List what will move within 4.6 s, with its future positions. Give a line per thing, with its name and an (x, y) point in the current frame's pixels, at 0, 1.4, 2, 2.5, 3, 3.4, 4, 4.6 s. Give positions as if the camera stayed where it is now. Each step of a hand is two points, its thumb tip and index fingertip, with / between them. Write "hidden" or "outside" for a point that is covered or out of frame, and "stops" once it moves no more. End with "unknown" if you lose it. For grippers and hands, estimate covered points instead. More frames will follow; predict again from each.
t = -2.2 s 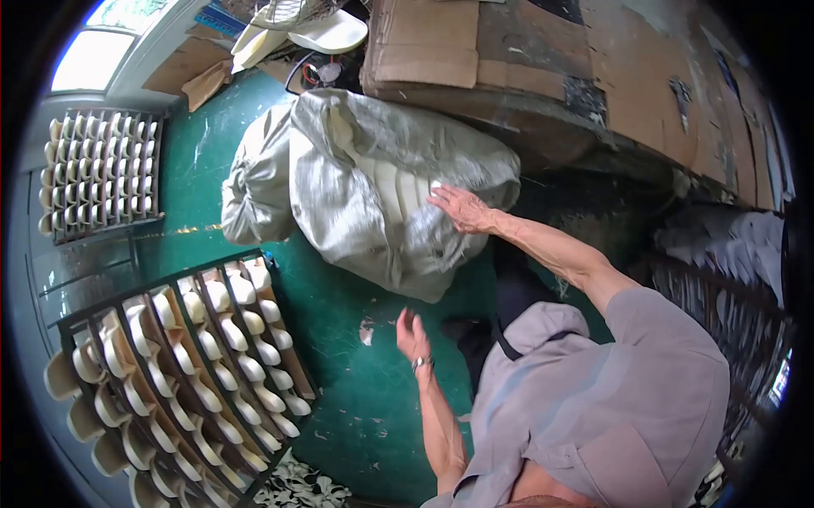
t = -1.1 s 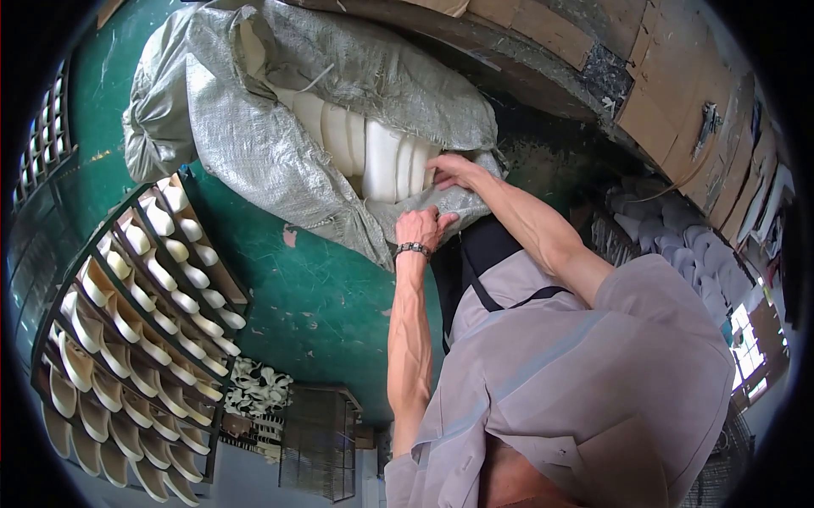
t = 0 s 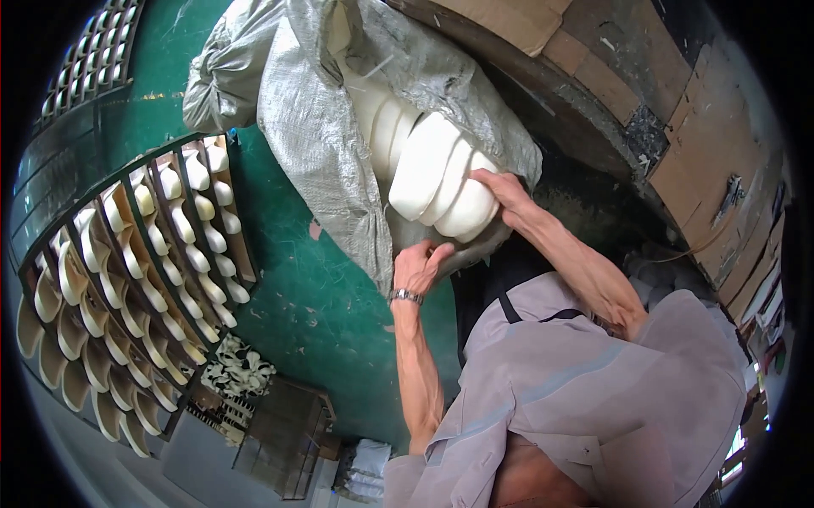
white foam seat cushion: (432, 171) (521, 316) (753, 234) (738, 173) (723, 157) (717, 149) stops
metal spray gun with green collar: (730, 197) (730, 197) (730, 197) (730, 197) (730, 197) (735, 205) (741, 352) (732, 393)
left hand: (449, 245)/(437, 250) (427, 322)/(450, 268) (693, 223)/(734, 168) (695, 193)/(678, 140) (694, 182)/(676, 155) (683, 180)/(661, 164) (554, 210)/(536, 214) (555, 212)/(541, 205)
right hand: (473, 175)/(468, 173) (578, 386)/(557, 313) (754, 257)/(752, 213) (761, 151)/(752, 137) (718, 183)/(726, 184) (726, 203)/(725, 200) (725, 348)/(745, 335) (716, 383)/(735, 371)

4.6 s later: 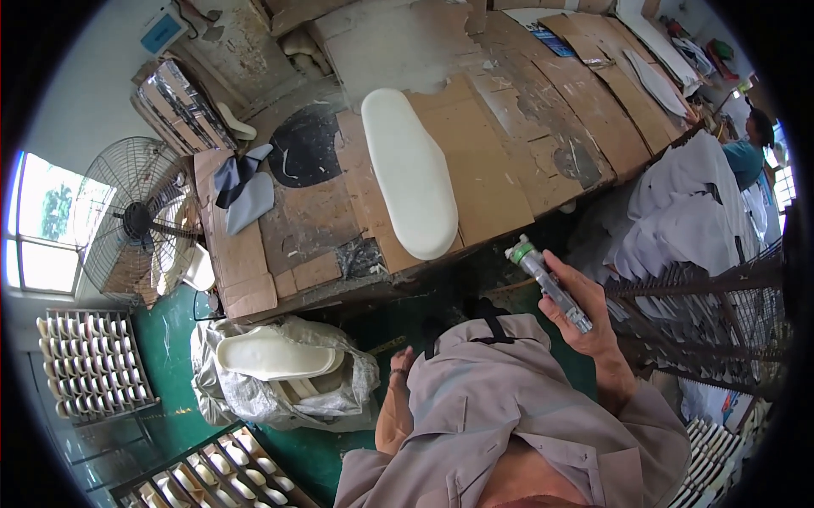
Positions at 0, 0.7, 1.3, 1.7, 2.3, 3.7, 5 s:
metal spray gun with green collar: (548, 282) (581, 302) (570, 320) (566, 332) (583, 301) (589, 260) (531, 187)
left hand: (413, 340)/(409, 344) (415, 347)/(412, 350) (412, 337)/(409, 340) (413, 329)/(412, 330) (405, 259)/(411, 257) (404, 259)/(416, 255) (406, 235)/(407, 225)
right hand: (542, 302)/(549, 253) (575, 323)/(584, 277) (572, 346)/(565, 306) (576, 349)/(566, 312) (587, 321)/(587, 279) (594, 278)/(596, 236) (543, 211)/(525, 179)

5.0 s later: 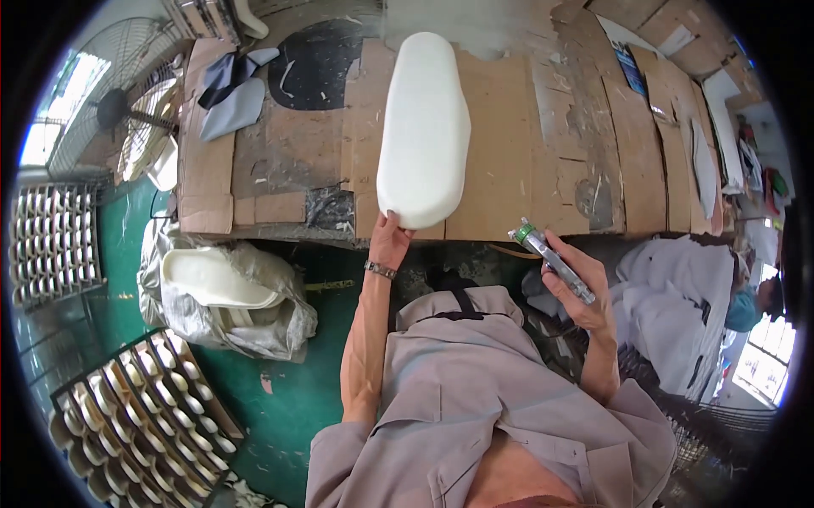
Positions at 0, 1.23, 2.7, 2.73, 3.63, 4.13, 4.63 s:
white foam seat cushion: (424, 131) (259, 149) stops
white foam seat cushion: hidden (420, 129) (454, 145) (454, 145) (452, 152) (454, 143) (461, 133)
metal spray gun with green collar: (552, 259) (537, 290) (553, 354) (558, 353) (555, 373) (592, 331) (590, 305)
left hand: (391, 211)/(396, 198) (347, 218)/(350, 212) (383, 206)/(394, 200) stops
right hand: (548, 277)/(549, 235) (532, 307)/(542, 262) (551, 366)/(570, 328) (552, 365)/(572, 328) (552, 387)/(565, 348) (584, 339)/(604, 305) (588, 316)/(601, 275)

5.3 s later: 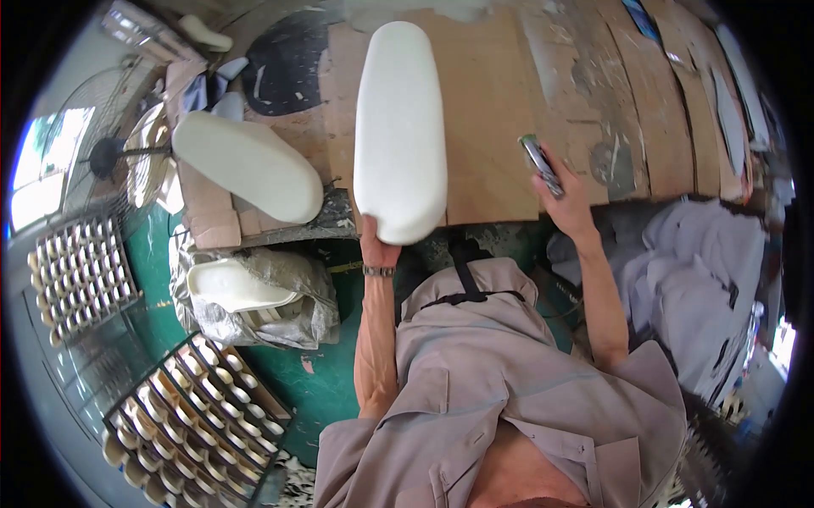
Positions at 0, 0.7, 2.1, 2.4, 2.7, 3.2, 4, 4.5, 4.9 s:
white foam seat cushion: (249, 166) (249, 166) (249, 166) (246, 167) (262, 153) (254, 150) (233, 374) (263, 396) (260, 398)
white foam seat cushion: (399, 133) (257, 246) (241, 320) (250, 304) (248, 322) (261, 343) (305, 430) (315, 436) (301, 429)
metal spray gun with green collar: (541, 165) (437, 183) hidden hidden hidden hidden hidden hidden hidden
left hand: (362, 214)/(376, 194) (294, 352)/(294, 315) (276, 390)/(279, 366) (271, 379)/(274, 357) (274, 402)/(274, 376) (293, 407)/(295, 383) (335, 461)/(336, 446) (336, 462)/(338, 449) (312, 451)/(316, 440)
right hand: (539, 181)/(545, 145) (324, 222)/(327, 176) (189, 247)/(189, 238) (184, 160)/(186, 151) (185, 107)/(194, 87) (178, 120)/(193, 108) (212, 368)/(220, 357) (252, 383)/(257, 381) (248, 394)/(254, 390)

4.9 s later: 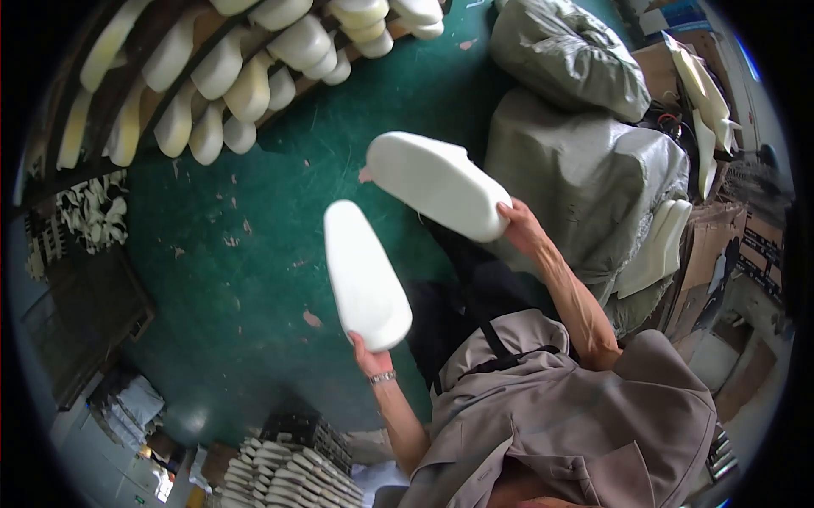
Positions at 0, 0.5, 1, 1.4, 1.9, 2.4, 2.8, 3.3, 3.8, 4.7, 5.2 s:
white foam seat cushion: (438, 184) (361, 136) (316, 121) (305, 107) (298, 94) stops
white foam seat cushion: (365, 276) (341, 219) (306, 192) (292, 176) (302, 173) (316, 181) (300, 146) (291, 140) (271, 135) (266, 124) (268, 124)
left hand: (349, 334)/(355, 315) (317, 258)/(329, 252) (285, 215)/(287, 215) (275, 195)/(277, 194) (278, 192)/(280, 191) (269, 197)/(274, 197) (256, 189)/(255, 190) (273, 177)/(269, 177) (275, 180)/(271, 180) (285, 175)/(280, 174) (322, 175)/(319, 175)
right hand: (503, 200)/(487, 196) (404, 145)/(398, 146) (347, 127)/(341, 125) (327, 111)/(320, 106) (311, 96)/(302, 96) (350, 142)/(347, 146) (336, 134)/(336, 135) (318, 136)/(319, 138) (283, 127)/(285, 128) (275, 108)/(274, 109) (342, 184)/(346, 190)

